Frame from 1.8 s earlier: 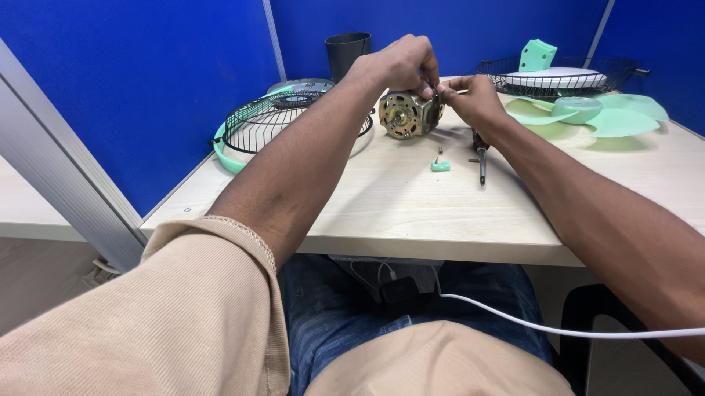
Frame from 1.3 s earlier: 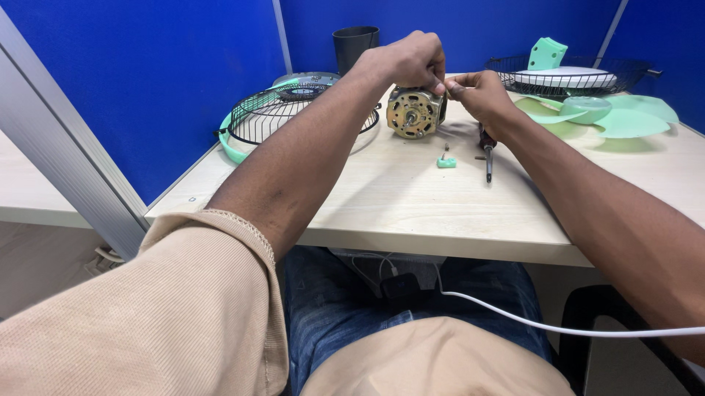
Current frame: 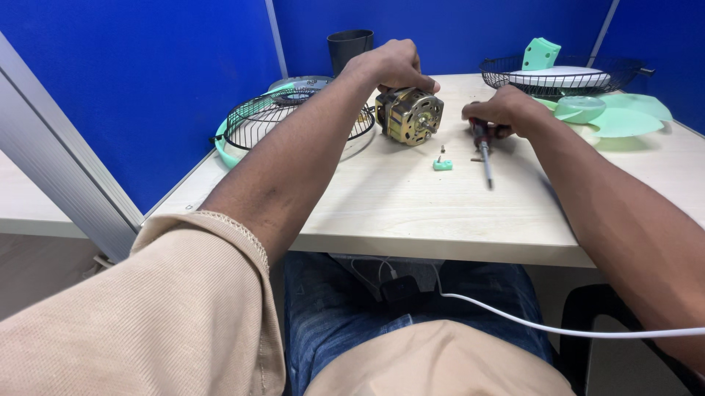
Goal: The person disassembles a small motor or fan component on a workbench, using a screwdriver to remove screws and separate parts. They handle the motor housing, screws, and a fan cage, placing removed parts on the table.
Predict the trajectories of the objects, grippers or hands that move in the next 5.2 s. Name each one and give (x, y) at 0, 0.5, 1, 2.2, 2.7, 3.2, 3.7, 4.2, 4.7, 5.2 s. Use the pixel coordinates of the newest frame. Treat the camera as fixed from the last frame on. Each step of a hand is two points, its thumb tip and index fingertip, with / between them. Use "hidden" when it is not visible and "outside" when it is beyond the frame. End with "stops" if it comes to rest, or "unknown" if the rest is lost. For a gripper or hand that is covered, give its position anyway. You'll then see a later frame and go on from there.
red and black screwdriver: (483, 143) (521, 76) (497, 87) (499, 112) stops
left hand: (436, 92)/(412, 86) (428, 88)/(410, 86) (427, 80)/(411, 81) (422, 80)/(407, 82) stops
right hand: (465, 118)/(482, 127) (558, 61)/(558, 73) (492, 73)/(485, 80) (480, 97)/(474, 110) (479, 92)/(479, 105) (480, 98)/(479, 107) (479, 97)/(476, 106) (481, 89)/(478, 102) (480, 112)/(488, 105) (472, 101)/(480, 101)

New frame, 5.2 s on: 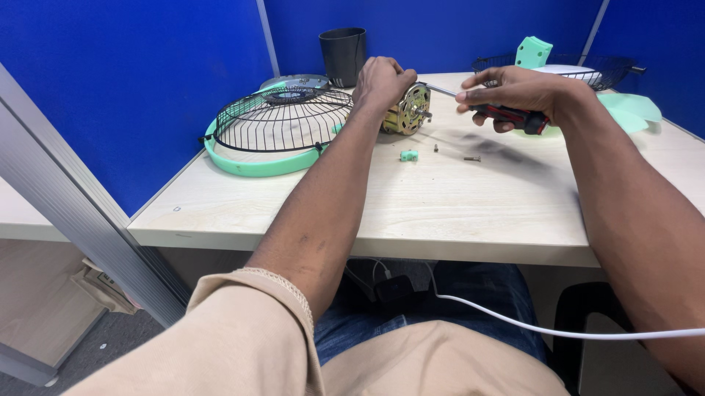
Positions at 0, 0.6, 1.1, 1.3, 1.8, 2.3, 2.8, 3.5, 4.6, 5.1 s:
brass-colored fan motor: (407, 110) (395, 104) (395, 105) (396, 104) (394, 106) (398, 105) (399, 104) (389, 102) stops
red and black screwdriver: (487, 108) (485, 107) (484, 105) (484, 102) (481, 105) (484, 101) (483, 101) (478, 101) (479, 97) (479, 95)
left hand: (411, 76)/(402, 79) (396, 75)/(397, 72) (399, 74)/(389, 79) (398, 71)/(389, 78) (403, 68)/(395, 74) (403, 70)/(399, 70) (401, 66)/(397, 71) (389, 70)/(386, 73) stops
right hand: (462, 99)/(469, 99) (465, 109)/(471, 100) (470, 93)/(467, 95) (466, 92)/(465, 94) (462, 109)/(468, 95) (462, 90)/(464, 92) (467, 97)/(468, 89) (458, 108)/(461, 92) (451, 86)/(452, 89) (459, 84)/(459, 88)

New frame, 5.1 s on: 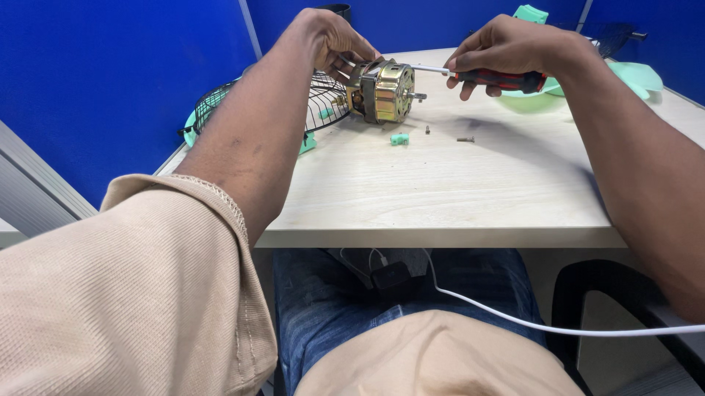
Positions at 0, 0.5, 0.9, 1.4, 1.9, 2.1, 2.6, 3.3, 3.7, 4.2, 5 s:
right hand: (453, 64)/(453, 69) (454, 74)/(458, 70) (447, 82)/(456, 67) (450, 67)/(452, 71) (453, 63)/(455, 71) (445, 83)/(454, 70) (445, 68)/(449, 70) (447, 88)/(457, 67) (451, 67)/(452, 74) (456, 66)/(457, 79) (457, 91)/(464, 72)

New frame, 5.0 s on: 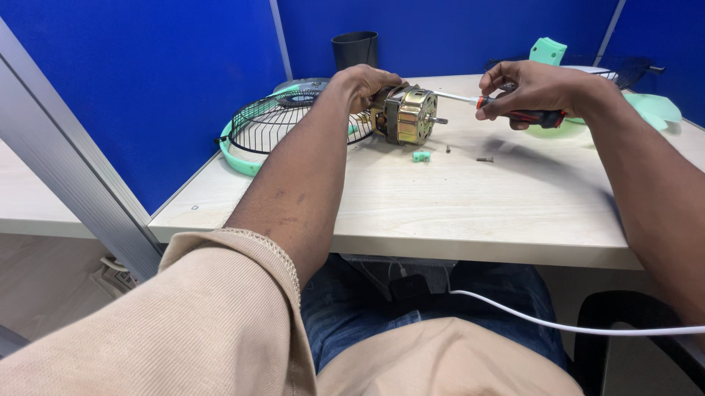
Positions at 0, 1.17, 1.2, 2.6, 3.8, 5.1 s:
right hand: (479, 117)/(487, 99) (482, 116)/(487, 106) (483, 116)/(488, 108) (482, 112)/(485, 101) (486, 113)/(490, 97) (488, 90)/(488, 99)

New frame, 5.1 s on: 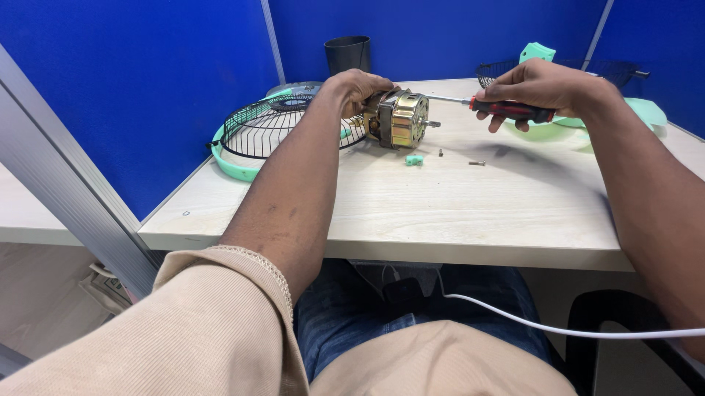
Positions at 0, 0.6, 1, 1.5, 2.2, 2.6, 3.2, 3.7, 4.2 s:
right hand: (480, 95)/(481, 103) (478, 99)/(479, 104) (481, 95)/(490, 74) (480, 106)/(480, 109) (477, 105)/(483, 102) (478, 102)/(481, 106) (481, 113)/(484, 93) (485, 112)/(487, 97) (482, 112)/(487, 102)

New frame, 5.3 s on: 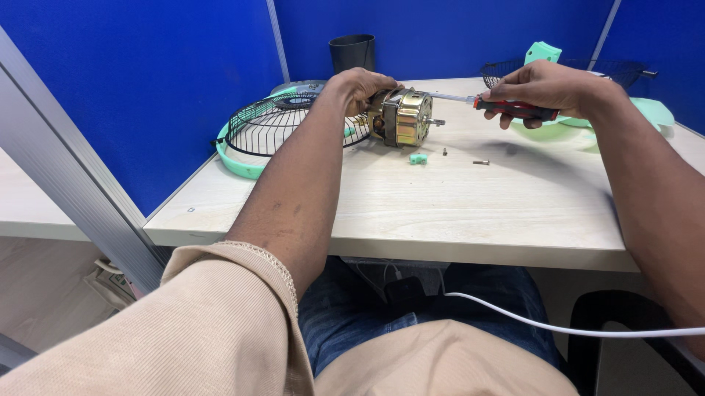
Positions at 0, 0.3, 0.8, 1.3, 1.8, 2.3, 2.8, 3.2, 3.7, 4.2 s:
right hand: (487, 96)/(489, 103) (487, 110)/(490, 100) (486, 105)/(492, 102) (489, 100)/(492, 104) (489, 104)/(491, 104) (487, 100)/(491, 104) (491, 104)/(495, 102) (489, 109)/(492, 97) (487, 115)/(490, 106) (487, 116)/(490, 107)

